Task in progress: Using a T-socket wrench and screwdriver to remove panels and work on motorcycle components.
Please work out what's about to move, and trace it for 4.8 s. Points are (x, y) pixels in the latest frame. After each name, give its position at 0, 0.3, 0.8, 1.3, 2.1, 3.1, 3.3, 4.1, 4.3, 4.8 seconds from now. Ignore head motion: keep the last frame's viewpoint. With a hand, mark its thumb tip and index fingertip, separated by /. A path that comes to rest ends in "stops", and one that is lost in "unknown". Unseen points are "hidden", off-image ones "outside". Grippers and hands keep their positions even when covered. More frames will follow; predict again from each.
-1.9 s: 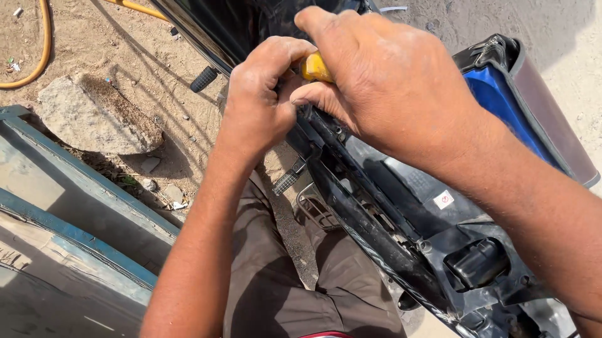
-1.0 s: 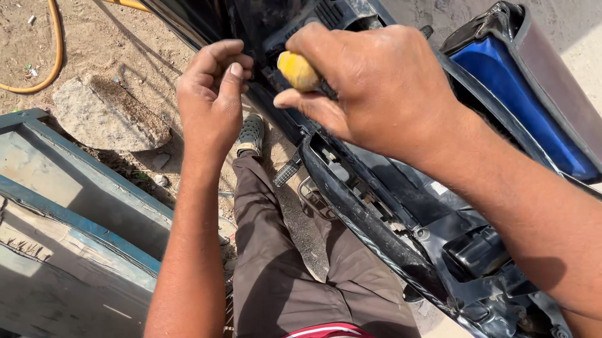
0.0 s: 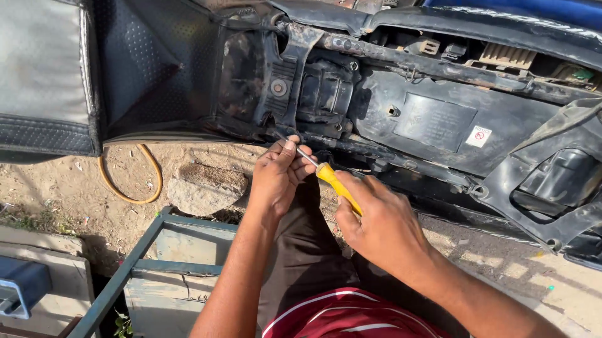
yellow-handled screwdriver: (326, 175) (325, 144) (326, 174) (317, 105) (334, 144) (311, 148) (314, 148) (323, 148) (317, 141) (320, 142)
left hand: (290, 143)/(298, 140) (283, 143)/(290, 140) (284, 155)/(267, 134) (301, 154)/(268, 132) (301, 145)/(306, 133) (282, 152)/(258, 121) (278, 162)/(264, 122) (277, 166)/(266, 122) (276, 165)/(265, 123) (294, 151)/(263, 115)
right hand: (344, 205)/(340, 170) (341, 171)/(331, 137) (333, 195)/(337, 166) (329, 112)/(326, 102) (350, 158)/(351, 153) (334, 174)/(336, 165) (315, 151)/(311, 142) (327, 162)/(326, 143) (325, 158)/(326, 150) (326, 156)/(326, 148)

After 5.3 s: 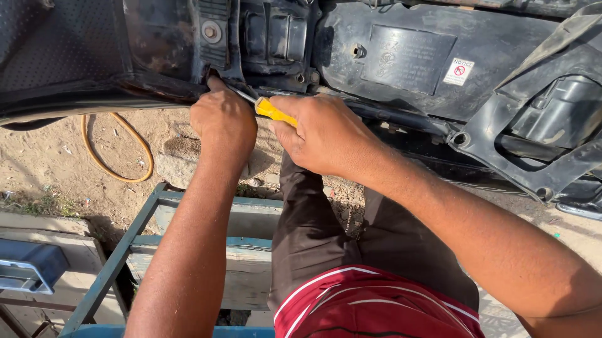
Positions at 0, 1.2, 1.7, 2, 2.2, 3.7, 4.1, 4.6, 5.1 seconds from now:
yellow-handled screwdriver: (265, 108) (287, 136) (259, 99) (270, 105) (264, 117) (254, 118) (218, 72) (259, 106) (242, 116)
left hand: (237, 109)/(212, 85) (227, 113)/(211, 89) (225, 115)/(216, 91) (228, 115)/(216, 90) (231, 118)/(217, 94) (218, 128)/(207, 85) (222, 125)/(210, 88) stops
right hand: (272, 129)/(269, 107) (298, 170)/(297, 127) (276, 125)/(269, 91) (282, 128)/(281, 99) (276, 138)/(272, 104) (272, 146)/(269, 111) (247, 89)/(245, 72) (266, 124)/(265, 96) (251, 143)/(248, 105)

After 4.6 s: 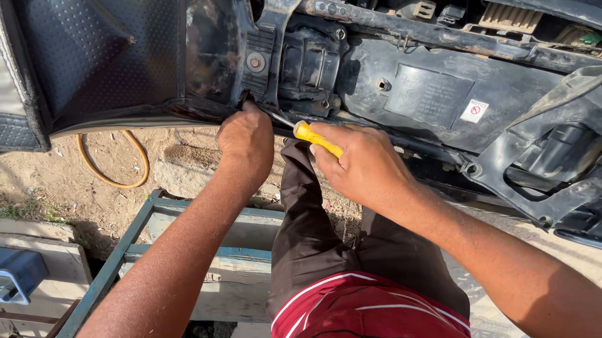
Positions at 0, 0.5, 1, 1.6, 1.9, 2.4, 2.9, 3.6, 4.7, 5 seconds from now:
yellow-handled screwdriver: (305, 132) (306, 143) (272, 122) (243, 115) (246, 116) (248, 112) (260, 128) (273, 119) (270, 116) (265, 115)
left hand: (254, 139)/(241, 105) (250, 139)/(242, 101) (255, 134)/(250, 102) (265, 134)/(258, 107) (263, 137)/(254, 100) (265, 128)/(257, 96) (266, 138)/(257, 94) (265, 138)/(255, 94) (262, 143)/(254, 104) (260, 135)/(254, 105)
right hand: (312, 150)/(310, 123) (309, 171)/(305, 135) (260, 155)/(263, 131) (236, 166)/(210, 145) (242, 175)/(227, 136) (219, 162)/(228, 131) (247, 175)/(246, 154) (260, 152)/(260, 122) (251, 161)/(245, 119) (259, 173)/(246, 118)

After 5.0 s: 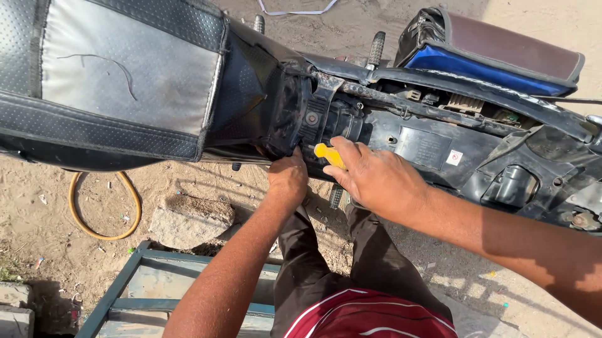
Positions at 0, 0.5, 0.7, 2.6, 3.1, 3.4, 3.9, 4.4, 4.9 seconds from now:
yellow-handled screwdriver: (325, 152) (320, 155) (320, 158) (333, 168) (333, 168) (333, 168) (326, 163) (330, 172) (322, 167)
left hand: (295, 174)/(291, 151) (299, 172)/(292, 151) (297, 176)/(293, 154) (299, 164)/(295, 148) (296, 173)/(292, 146) (296, 171)/(294, 140) stops
right hand: (337, 185)/(329, 149) (336, 189)/(333, 162) (346, 192)/(328, 161) unknown

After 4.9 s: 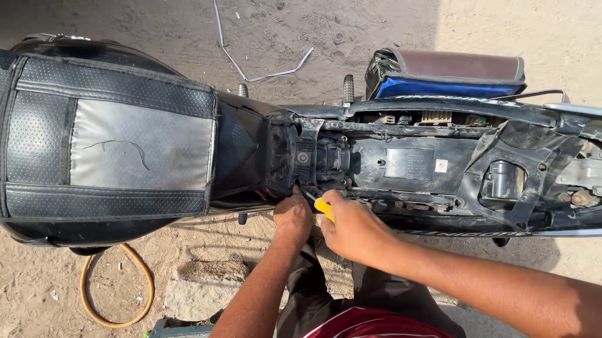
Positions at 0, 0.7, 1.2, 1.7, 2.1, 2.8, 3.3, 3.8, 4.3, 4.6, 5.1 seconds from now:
yellow-handled screwdriver: (323, 206) (321, 202) (319, 201) (317, 196) (319, 202) (350, 157) (341, 157) (324, 155) (337, 152) (399, 141) (335, 177)
left hand: (299, 210)/(292, 185) (301, 217)/(291, 190) (303, 220)/(293, 186) (306, 236)/(296, 205) (317, 260)/(312, 254) (319, 221)/(301, 209) (313, 211)/(288, 192) (331, 245)/(312, 229) (325, 228)/(307, 214) (316, 218)/(295, 206) (324, 196)/(293, 203)
right hand: (331, 219)/(329, 198) (328, 217)/(327, 205) (324, 211)/(321, 201) (333, 221)/(328, 206) (341, 225)/(330, 204) (382, 185)/(384, 170) (355, 181)/(350, 154) (336, 179)/(341, 157) (342, 173)/(347, 149) (398, 156)/(407, 157) (318, 204)/(325, 195)

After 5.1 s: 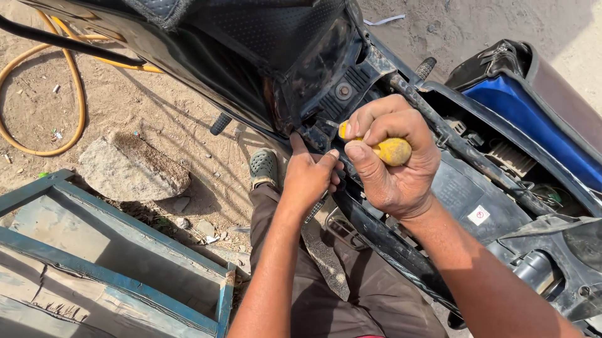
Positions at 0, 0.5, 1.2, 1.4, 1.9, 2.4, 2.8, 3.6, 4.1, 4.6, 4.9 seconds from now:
yellow-handled screwdriver: (367, 139) (358, 134) (348, 125) (341, 129) (334, 127) (343, 124) (368, 116) (364, 113) (359, 118) (322, 137) (338, 131)
left hand: (334, 153)/(290, 139) (330, 143)/(295, 137) (329, 149)/(291, 137) (327, 154)/(292, 141) (326, 156)/(290, 138) (363, 172)/(350, 149) (347, 123)/(368, 101) (345, 112)/(361, 94) (340, 122)/(348, 100) (296, 120)/(303, 103) (322, 131)/(333, 122)
right hand: (348, 143)/(369, 136) (357, 137)/(377, 133) (334, 134)/(361, 116) (360, 153)/(352, 128) (363, 150)/(346, 131) (365, 148)/(346, 116) (398, 138)/(386, 113) (371, 93)/(396, 100) (377, 140)/(375, 108) (361, 162)/(345, 157) (381, 154)/(336, 133)

